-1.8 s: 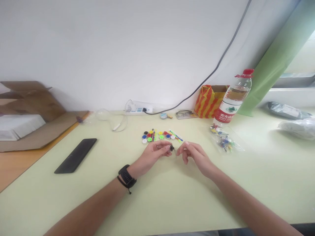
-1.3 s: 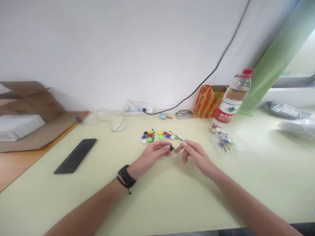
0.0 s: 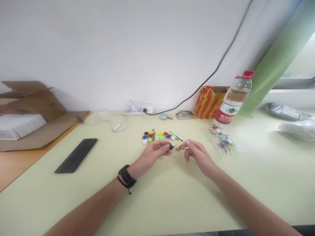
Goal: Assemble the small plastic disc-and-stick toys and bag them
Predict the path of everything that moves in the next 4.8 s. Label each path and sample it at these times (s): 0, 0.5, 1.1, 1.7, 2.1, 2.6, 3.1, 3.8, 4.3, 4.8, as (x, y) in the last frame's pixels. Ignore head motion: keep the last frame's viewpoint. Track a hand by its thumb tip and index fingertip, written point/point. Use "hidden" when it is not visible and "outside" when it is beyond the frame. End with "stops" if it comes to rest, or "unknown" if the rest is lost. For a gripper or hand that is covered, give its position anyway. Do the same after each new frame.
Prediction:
right hand: (187, 140)/(183, 151) (186, 141)/(182, 151) (184, 142)/(179, 139) (184, 142)/(180, 148) (183, 144)/(179, 137) (183, 146)/(178, 137) (183, 147)/(180, 135) (183, 146)/(186, 160) (183, 144)/(182, 153) (181, 147)/(178, 151)

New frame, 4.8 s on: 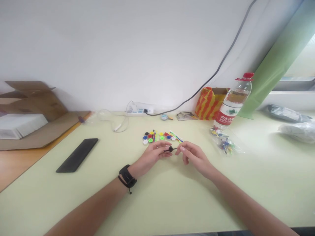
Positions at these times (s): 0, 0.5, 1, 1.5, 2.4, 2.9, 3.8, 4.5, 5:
black disc-and-stick spinner: (171, 149) (171, 149) (170, 148) (171, 149) (171, 150) (167, 146) (173, 155) (162, 155) (187, 149)
left hand: (170, 147)/(172, 145) (171, 150)/(172, 145) (171, 149)/(171, 145) (171, 149)/(171, 145) (171, 150)/(172, 146) (167, 142)/(170, 147) (172, 160)/(176, 161) (154, 154)/(170, 147) (155, 151)/(168, 147)
right hand: (181, 147)/(179, 152) (180, 152)/(186, 130) (177, 153)/(182, 157) (180, 150)/(181, 153) (180, 150)/(182, 153) (183, 146)/(185, 152) (178, 158)/(176, 159) (168, 159)/(170, 163) (193, 155)/(194, 157)

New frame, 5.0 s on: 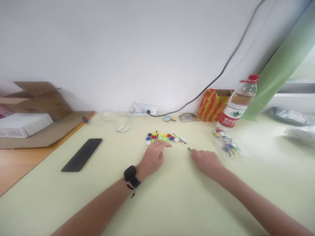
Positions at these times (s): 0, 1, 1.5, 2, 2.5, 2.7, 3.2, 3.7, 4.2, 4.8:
black disc-and-stick spinner: (190, 150) (203, 137) stops
left hand: (158, 152)/(172, 148) (177, 159)/(179, 158) (169, 110)/(169, 112) (168, 111)/(168, 113) (170, 100)/(169, 102) (184, 113)/(185, 115) (193, 126)/(196, 130) (176, 130)/(177, 128) (178, 141)/(178, 141) (181, 150)/(181, 143)
right hand: (196, 156)/(197, 158) (181, 136)/(179, 136) (137, 161)/(136, 163) (132, 165)/(141, 173) (125, 170)/(131, 148) (119, 166)/(124, 148) (118, 179)/(117, 152) (182, 133)/(180, 134) (181, 135)/(179, 135) (187, 132)/(185, 131)

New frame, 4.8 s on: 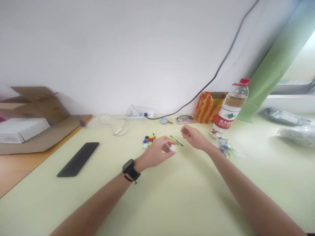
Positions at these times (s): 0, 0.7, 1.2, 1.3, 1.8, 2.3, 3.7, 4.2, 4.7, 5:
white plastic disc: (173, 149) (170, 156) (170, 157) (170, 158) (171, 161) (169, 157) stops
white plastic pointer stick: (183, 134) (169, 152) (167, 157) (167, 157) (173, 159) stops
left hand: (177, 153)/(178, 147) (174, 162)/(173, 155) (171, 160)/(173, 155) (170, 160)/(171, 156) (173, 164)/(173, 161) (169, 157)/(168, 153) stops
right hand: (184, 135)/(181, 134) (178, 153)/(175, 154) (178, 157)/(174, 156) (178, 155)/(174, 153) (177, 154)/(175, 153) (178, 157)/(173, 146) (176, 158)/(179, 137) (179, 151)/(186, 170) (173, 160)/(175, 157) (175, 160)/(173, 146)

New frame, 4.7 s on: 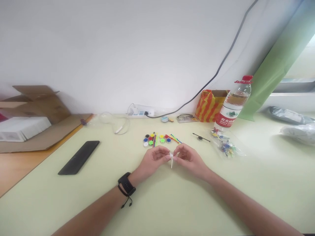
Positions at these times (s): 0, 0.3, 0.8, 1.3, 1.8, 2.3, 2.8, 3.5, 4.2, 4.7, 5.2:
right hand: (174, 158)/(176, 156) (176, 158)/(174, 144) (179, 150)/(183, 161) (175, 155)/(177, 156) (178, 150)/(181, 136) (174, 157)/(177, 157) (176, 157)/(174, 146) (176, 157)/(177, 156) (176, 155)/(176, 153) (179, 151)/(189, 168) (176, 154)/(176, 158)

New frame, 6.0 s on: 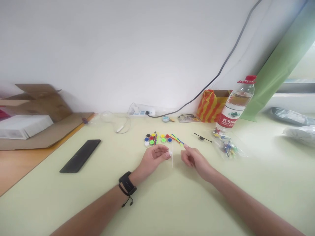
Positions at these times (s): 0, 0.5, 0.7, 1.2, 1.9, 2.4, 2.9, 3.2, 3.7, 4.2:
white plastic disc: (171, 153) (171, 155) (171, 155) (170, 153) (171, 153) (171, 154) (171, 154) (172, 155) (172, 164) (192, 144)
white plastic pointer stick: (172, 155) (173, 155) (173, 156) (171, 154) (172, 154) (172, 155) (172, 155) (174, 154) (171, 162) (190, 144)
left hand: (170, 154)/(168, 151) (172, 155)/(171, 152) (171, 156)/(171, 152) (170, 154)/(170, 151) (171, 153)/(169, 151) (171, 154)/(170, 151) (171, 154)/(170, 152) (172, 155)/(171, 152) (179, 178)/(165, 173) (173, 164)/(162, 169)
right hand: (183, 145)/(191, 166) (176, 155)/(177, 154) (176, 155)/(176, 154) (178, 169)/(178, 158) (186, 145)/(189, 161) (182, 148)/(180, 157) (181, 150)/(179, 158) (177, 155)/(178, 158) (175, 166)/(180, 171) (193, 147)/(194, 150)

